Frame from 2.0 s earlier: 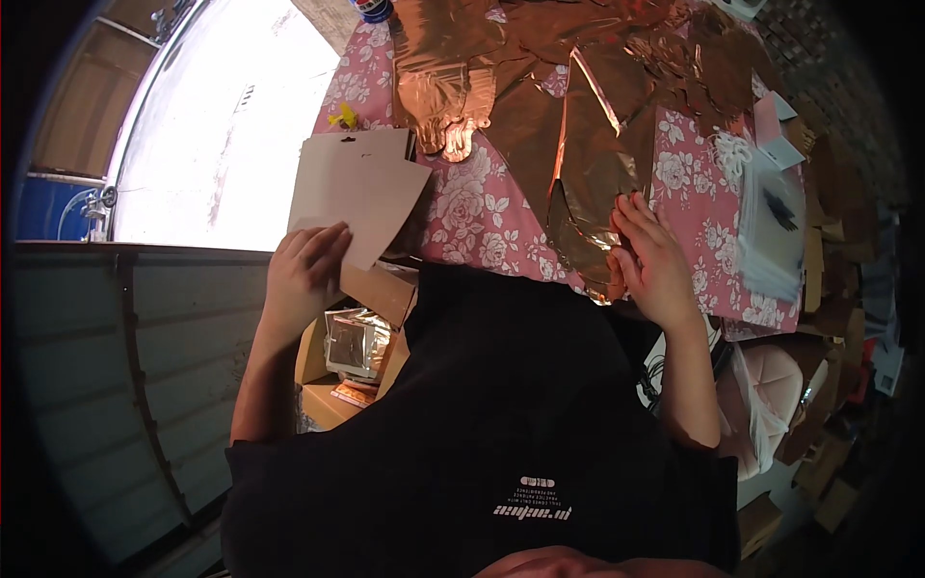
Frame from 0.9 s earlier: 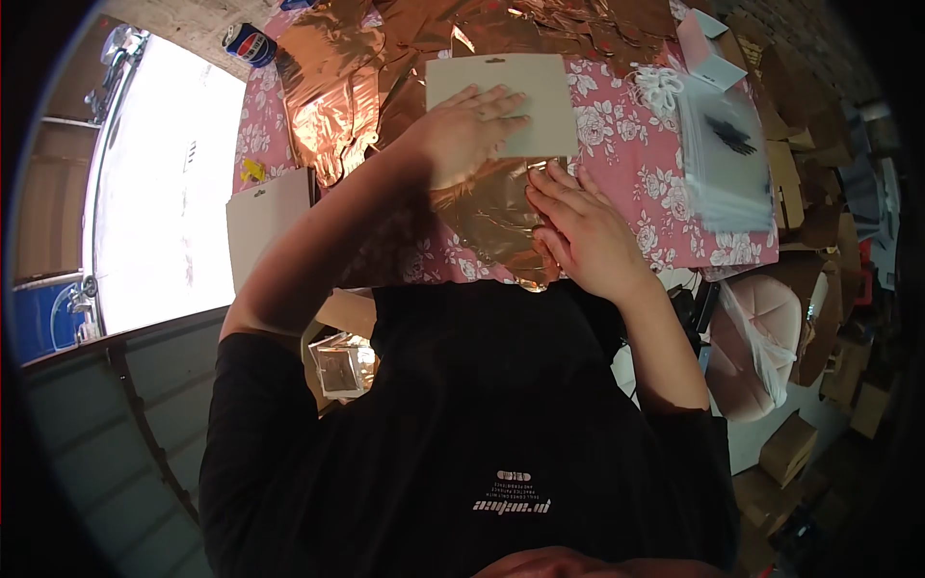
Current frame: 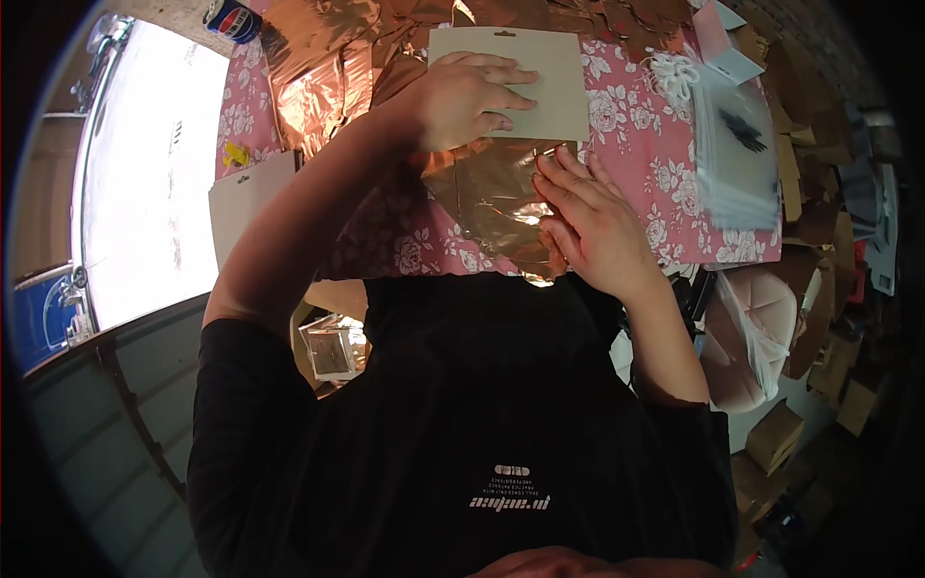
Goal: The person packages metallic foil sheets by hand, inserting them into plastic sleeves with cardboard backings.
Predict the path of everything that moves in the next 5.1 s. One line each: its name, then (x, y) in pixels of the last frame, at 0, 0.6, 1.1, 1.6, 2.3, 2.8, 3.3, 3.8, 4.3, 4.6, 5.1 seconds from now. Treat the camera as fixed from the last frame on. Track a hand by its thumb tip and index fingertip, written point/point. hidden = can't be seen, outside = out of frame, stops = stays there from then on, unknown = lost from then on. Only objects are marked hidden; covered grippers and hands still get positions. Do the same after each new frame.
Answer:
cardboard backing card with yellow FALL print: (509, 84) (508, 85) (508, 83) (502, 72) (501, 79) (502, 80) (507, 78) (507, 78) (509, 13) (522, 49) (512, 95)
copper foil sheet: (517, 159) (515, 164) (513, 151) (524, 93) (518, 83) (515, 84) (524, 83) (525, 79) (522, 86) (516, 97) (524, 14)
left hand: (499, 119)/(527, 105) (503, 123)/(526, 104) (492, 114)/(524, 93) (474, 98)/(489, 77) (460, 86)/(480, 76) (530, 197)/(531, 123) (528, 205)/(520, 123) (529, 206)/(524, 126) (525, 196)/(523, 126) (520, 198)/(514, 138) (522, 203)/(511, 143)
right hand: (551, 223)/(542, 182) (573, 263)/(544, 220) (597, 156)/(578, 151) (566, 155)/(610, 41) (571, 123)/(582, 82) (569, 121)/(584, 85) (590, 76)/(581, 40) (581, 81)/(555, 19) (606, 13)/outside (648, 119)/(608, 62) (576, 141)/(546, 93)

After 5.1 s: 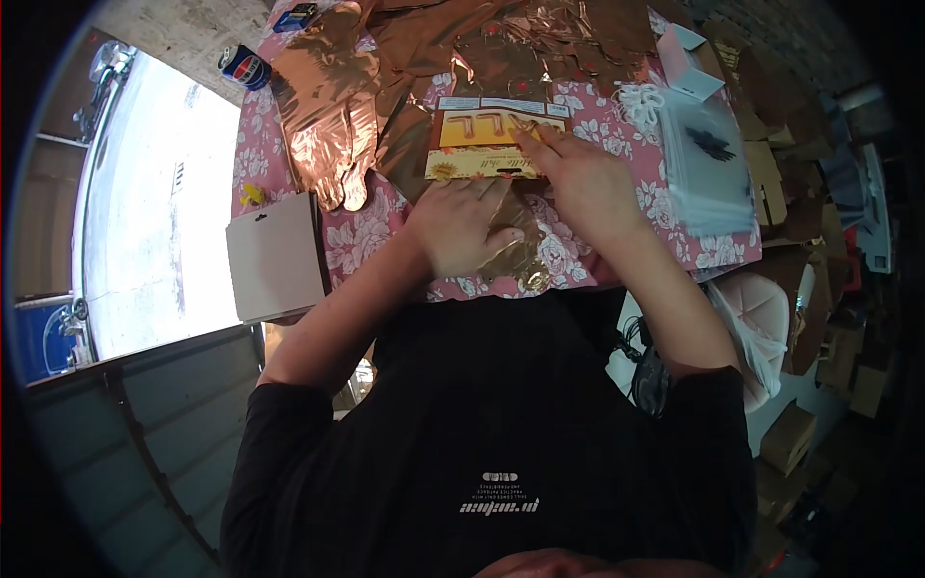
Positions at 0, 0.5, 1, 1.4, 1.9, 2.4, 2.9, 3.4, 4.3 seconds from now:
cardboard backing card with yellow FALL print: (497, 139) (493, 138) (503, 135) (500, 137) (504, 142) (502, 142) (503, 142) (498, 144) (560, 186)
copper foil sheet: (503, 75) (503, 75) (503, 75) (503, 75) (503, 61) (494, 61) (497, 80) (499, 117) (509, 135)
left hand: (512, 231)/(499, 180) (515, 234)/(494, 198) (459, 163)/(449, 125) (523, 161)/(521, 109) (520, 164)/(518, 117) (519, 166)/(516, 121) (522, 164)/(519, 119) (519, 189)/(508, 170) (510, 139)/(519, 99)
right hand: (554, 173)/(526, 134) (519, 157)/(518, 120) (527, 158)/(518, 122) (534, 154)/(523, 132) (517, 55)/(534, 43) (517, 43)/(529, 38) (533, 104)/(528, 77) (548, 127)/(542, 110) (604, 236)/(600, 214)

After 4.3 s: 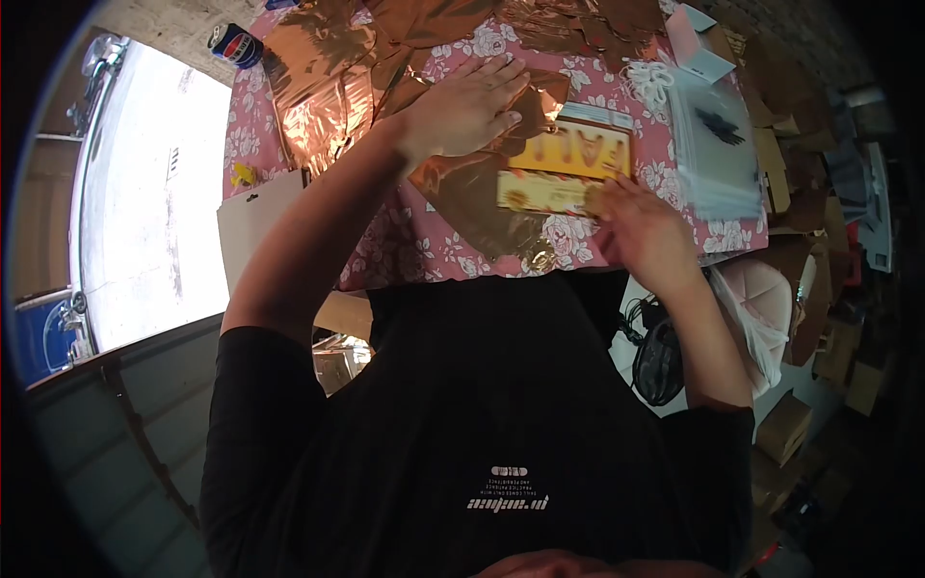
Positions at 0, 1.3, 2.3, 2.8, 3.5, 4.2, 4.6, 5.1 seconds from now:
cardboard backing card with yellow FALL print: (567, 162) (599, 170) (599, 170) (599, 170) (592, 169) (513, 108) (507, 119) (506, 126)
copper foil sheet: (513, 107) (509, 111) (508, 111) (506, 107) (501, 104) (514, 147) hidden hidden
small white ribbon coil: hidden hidden hidden (654, 89) (504, 113) hidden hidden hidden
left hand: (513, 113)/(523, 71) (474, 135)/(492, 116) (493, 172)/(503, 148) (491, 175)/(502, 147) (488, 174)/(503, 145) (483, 183)/(492, 159) (487, 196)/(496, 168) (489, 181)/(497, 148)
right hand: (611, 215)/(608, 192) (526, 148)/(517, 137) (610, 105)/(620, 93) (660, 86)/(669, 87) (612, 236)/(599, 189) (564, 144)/(539, 115) (534, 177)/(517, 152) (516, 104)/(510, 71)

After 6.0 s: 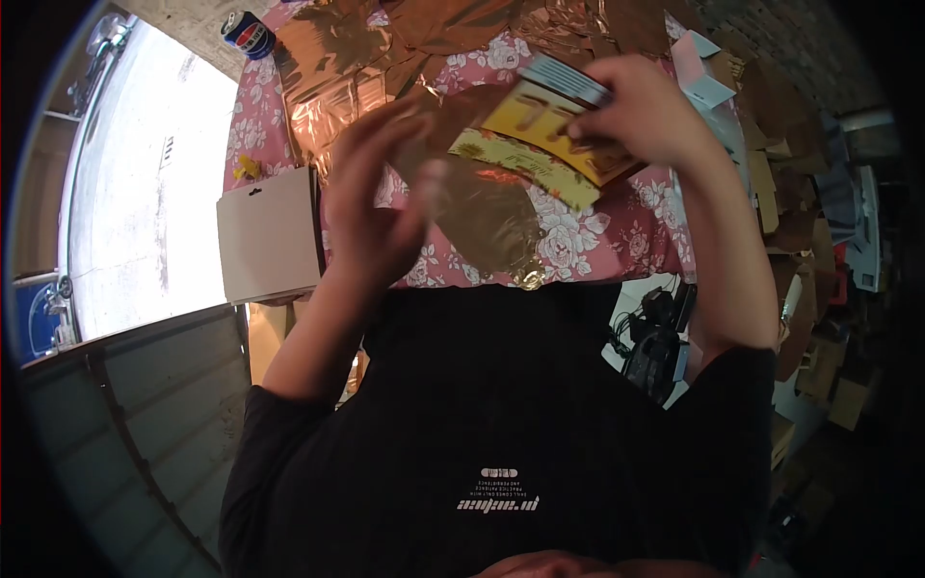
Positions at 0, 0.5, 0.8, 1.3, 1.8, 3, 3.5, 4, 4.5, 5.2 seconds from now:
cardboard backing card with yellow FALL print: (542, 133) (560, 207) (548, 182) (547, 211) (576, 224) (719, 330) (717, 318) (679, 282) (634, 295) (615, 286)
copper foil sheet: (614, 173) (557, 212) (545, 198) (551, 221) (578, 235) (722, 333) (721, 323) (683, 289) (638, 300) (619, 290)
clear plastic sleeve: hidden hidden hidden hidden hidden (725, 195) (766, 208) (556, 42) (501, 175) (505, 185)
left hand: (437, 163)/(432, 121) (532, 211)/(546, 196) (521, 206)/(527, 190) (533, 230)/(542, 206) (552, 238)/(559, 229) (705, 205)/(710, 189) (721, 182)/(730, 167) outside (520, 252)/(531, 224) (550, 223)/(556, 201)
right hand: (580, 136)/(575, 107) (598, 254)/(594, 242) (621, 247)/(636, 217) (591, 245)/(608, 230) (622, 252)/(624, 235) (728, 356)/(731, 351) (731, 347)/(733, 340) (702, 312)/(704, 301) (662, 321)/(669, 301) (649, 305)/(650, 287)

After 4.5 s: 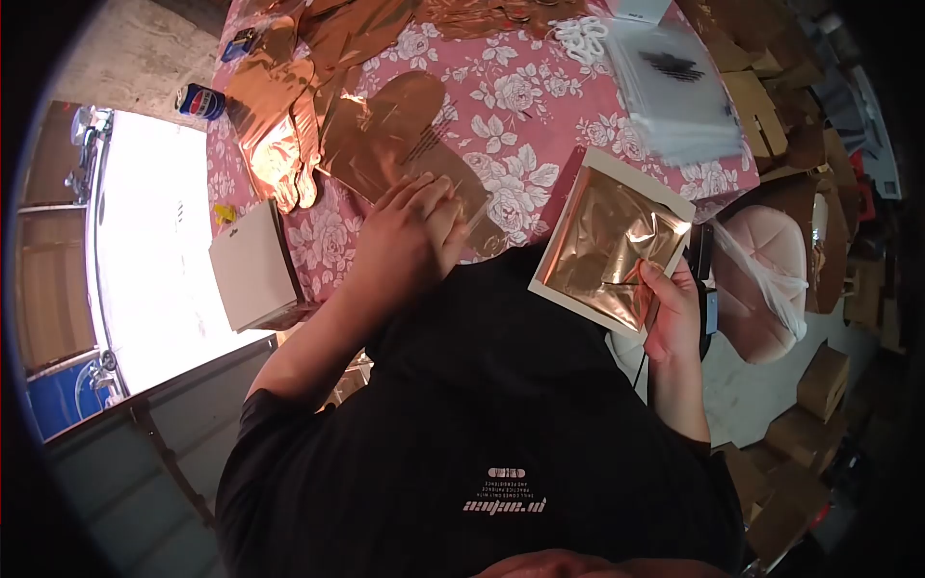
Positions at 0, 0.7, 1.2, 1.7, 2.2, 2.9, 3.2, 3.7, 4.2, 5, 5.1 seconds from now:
cardboard backing card with yellow FALL print: (613, 244) (583, 238) (571, 242) (573, 242) (563, 233) (568, 220) (567, 214) (560, 209) (559, 208) (554, 205) (553, 204)
copper foil sheet: (614, 249) (583, 242) (573, 246) (574, 246) (561, 237) (568, 223) (567, 218) (558, 216) (556, 215) (550, 212) (549, 210)
left hand: (455, 225)/(457, 195) (483, 189)/(484, 165) (485, 191)/(484, 165) (474, 191)/(481, 169) (476, 190)/(479, 185) (479, 200)/(487, 181) (487, 203)/(491, 179) (486, 209)/(489, 184) (478, 216)/(486, 190) (483, 208)/(488, 183) (483, 204)/(487, 180)
right hand: (648, 267)/(652, 243) (622, 252)/(620, 231) (609, 247)/(607, 230) (612, 246)/(609, 232) (599, 239)/(597, 222) (606, 221)/(601, 202) (603, 224)/(601, 198) (592, 224)/(592, 200) (590, 224)/(592, 202) (577, 223)/(582, 202) (575, 220)/(581, 198)

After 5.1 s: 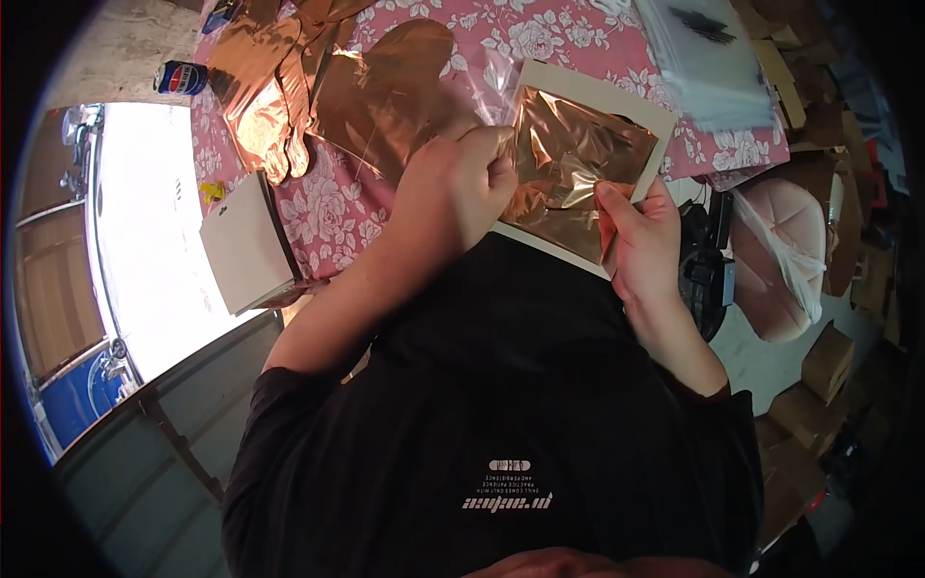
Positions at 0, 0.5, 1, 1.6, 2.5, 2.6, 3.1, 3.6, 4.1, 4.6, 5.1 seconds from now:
cardboard backing card with yellow FALL print: (580, 166) (570, 154) (565, 140) (564, 132) (532, 71) (543, 64) (514, 86) (495, 84) (459, 88) (460, 118) (469, 120)
copper foil sheet: (575, 173) (565, 162) (560, 152) (559, 149) (531, 81) (537, 75) (509, 96) (490, 94) (453, 96) (446, 125) (454, 132)
clear plastic sleeve: (416, 123) (410, 110) (419, 96) (429, 87) (454, 36) (460, 29) (428, 66) (395, 82) (412, 87) (417, 106) (431, 107)
left hand: (501, 166)/(506, 138) (495, 147)/(496, 115) (502, 131)/(500, 88) (509, 116)/(521, 72) (377, 128)/(434, 97) (393, 144)/(452, 115) (406, 116)/(431, 76) (455, 127)/(458, 80) (423, 125)/(433, 84) (416, 155)/(424, 122) (433, 187)/(439, 153)
right hand: (605, 186)/(612, 161) (595, 171)/(603, 145) (595, 174)/(603, 146) (592, 167)/(601, 136) (587, 121)/(591, 119) (595, 115)/(599, 113) (566, 135)/(573, 137) (545, 127)/(551, 119) (558, 117)/(538, 92) (530, 160)/(525, 141) (513, 187)/(514, 156)

